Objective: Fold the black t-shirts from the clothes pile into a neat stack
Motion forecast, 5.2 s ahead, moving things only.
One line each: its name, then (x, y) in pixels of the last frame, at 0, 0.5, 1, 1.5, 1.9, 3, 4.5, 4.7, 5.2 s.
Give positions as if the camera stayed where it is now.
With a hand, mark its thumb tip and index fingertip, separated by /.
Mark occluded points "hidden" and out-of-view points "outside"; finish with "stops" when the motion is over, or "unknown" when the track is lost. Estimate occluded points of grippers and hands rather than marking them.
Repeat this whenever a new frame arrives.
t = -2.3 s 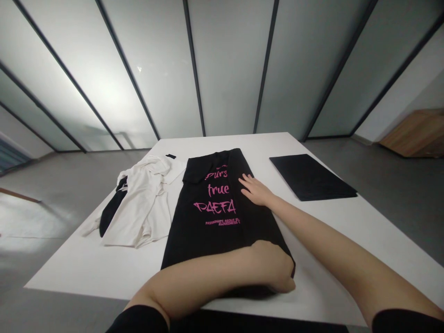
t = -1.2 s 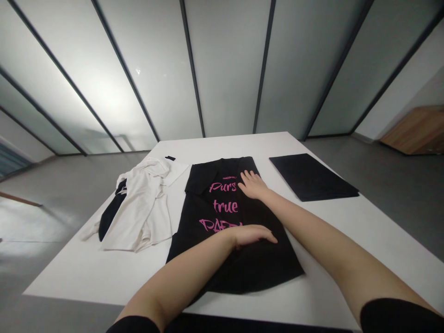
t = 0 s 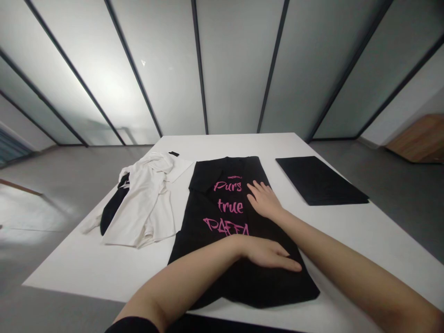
black t-shirt with pink lettering: (232, 217) (233, 224) (240, 217) (236, 211) (241, 212) stops
left hand: (304, 275)/(286, 280) (265, 230)/(254, 219) (252, 201)/(244, 188) (253, 194)/(243, 182) (236, 180)/(232, 180) (194, 176)/(195, 173) (193, 170)/(192, 171) (195, 172)/(191, 170) (199, 174)/(192, 170)
right hand: (248, 195)/(248, 185) (266, 195)/(264, 186) (260, 176)/(256, 171) (261, 173)/(261, 167) (274, 191)/(277, 183) (212, 289)/(197, 279) (205, 299)/(214, 295) (212, 298)/(212, 290) (213, 289)/(222, 294)

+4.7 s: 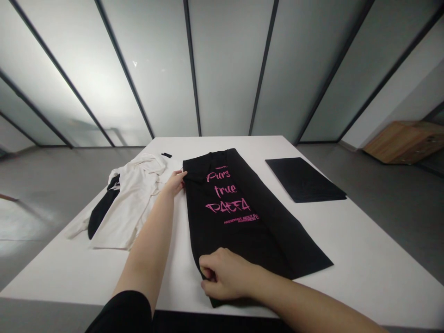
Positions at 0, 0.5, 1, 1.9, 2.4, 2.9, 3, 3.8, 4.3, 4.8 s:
black t-shirt with pink lettering: (234, 209) (235, 209) (245, 209) (251, 207) stops
left hand: (188, 172)/(184, 171) (192, 175)/(185, 171) (197, 161)/(203, 164) (230, 177)/(231, 177) (231, 178)/(231, 175) (235, 183)/(231, 175) (235, 183)/(232, 175) (227, 180)/(230, 176) (227, 182)/(231, 176) (226, 181)/(227, 181)
right hand: (204, 293)/(204, 284) (205, 283)/(214, 288) (253, 263)/(264, 262) (265, 242)/(264, 236) (258, 230)/(272, 237) (236, 234)/(231, 214) (240, 248)/(233, 221) (218, 214)/(215, 201) (235, 275)/(226, 235) (253, 286)/(233, 253)

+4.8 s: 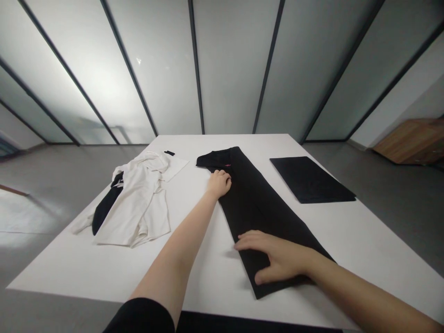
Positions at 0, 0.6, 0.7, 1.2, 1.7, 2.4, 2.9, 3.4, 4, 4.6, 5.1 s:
black t-shirt with pink lettering: (255, 205) (259, 206) (259, 206) (258, 207) (258, 209) (250, 211) (249, 211) (245, 205) stops
left hand: (229, 179)/(230, 179) (229, 180)/(229, 182) (229, 180)/(230, 182) (240, 194)/(237, 189) (242, 196)/(236, 192) (227, 207)/(219, 197) (234, 223)/(227, 206) (229, 207)/(230, 204) (235, 224)/(239, 216) (231, 265)/(236, 249) (227, 248)/(230, 247)
right hand: (256, 289)/(236, 254) (263, 313)/(257, 271) (264, 315)/(257, 272) (280, 208)/(278, 198) (274, 227)/(265, 214) (277, 214)/(270, 205) (277, 229)/(260, 216) (270, 216)/(260, 198) (283, 238)/(270, 231) (277, 225)/(268, 223) (281, 224)/(275, 224)

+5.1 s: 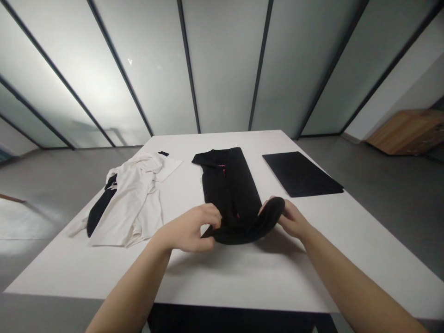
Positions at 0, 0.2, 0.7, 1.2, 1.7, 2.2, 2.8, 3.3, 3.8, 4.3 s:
black t-shirt with pink lettering: (232, 200) (231, 209) stops
left hand: (212, 242)/(215, 241) (210, 281)/(211, 273) (234, 227)/(224, 226) (234, 225)/(230, 231) (224, 187)/(225, 183) (223, 182)/(224, 182) (226, 183)/(224, 181) (230, 185)/(225, 181) (235, 188)/(229, 179) (210, 176)/(209, 173)
right hand: (264, 217)/(260, 218) (281, 262)/(261, 255) (246, 226)/(240, 227) (243, 230)/(241, 232) (239, 263)/(232, 264) (246, 303)/(236, 284) (243, 320)/(243, 304) (245, 313)/(240, 301) (236, 231)/(235, 236) (250, 207)/(243, 203)

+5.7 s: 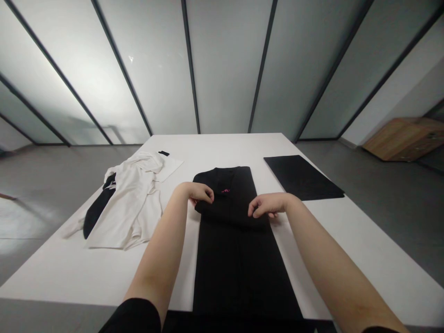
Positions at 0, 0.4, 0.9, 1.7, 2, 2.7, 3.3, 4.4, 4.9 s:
black t-shirt with pink lettering: (233, 224) (233, 227) (233, 227) (232, 226) (232, 226) (234, 224) (233, 222) (231, 212) (231, 213)
left hand: (212, 204)/(212, 200) (200, 197)/(198, 182) (199, 180)/(198, 177) (208, 175)/(212, 171) (198, 172)/(202, 168) (208, 176)/(206, 171) (210, 184)/(205, 177) (216, 181)/(211, 173) (211, 176)/(205, 168)
right hand: (251, 218)/(249, 216) (237, 189)/(238, 190) (222, 196)/(217, 196) (220, 181)/(223, 177) (211, 177)/(219, 171) (223, 163)/(223, 160) (239, 173)/(245, 173) (218, 176)/(219, 169) (225, 172)/(225, 166)

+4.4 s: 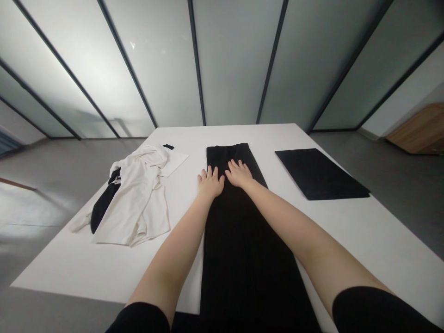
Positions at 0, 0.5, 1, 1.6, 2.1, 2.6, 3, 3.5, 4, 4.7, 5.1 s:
black t-shirt with pink lettering: (239, 211) (239, 211) (238, 211) (240, 211) (240, 210) (240, 213) (241, 211) (242, 212) (243, 220) (245, 241) (246, 247)
left hand: (223, 177)/(217, 168) (218, 172)/(211, 163) (221, 164)/(217, 154) (230, 164)/(225, 160) (223, 173)/(217, 167) (224, 169)/(218, 161) (209, 175)/(202, 168) (214, 202)/(212, 196) (215, 218)/(215, 209) (216, 242)/(215, 238) (219, 204)/(219, 210)
right hand: (226, 172)/(227, 164) (233, 168)/(233, 161) (234, 168)/(236, 161) (242, 173)/(241, 166) (242, 174)/(242, 166) (242, 175)/(243, 168) (263, 181)/(264, 173) (267, 203)/(267, 198) (270, 231)/(264, 223) (279, 251)/(271, 247) (265, 206)/(262, 210)

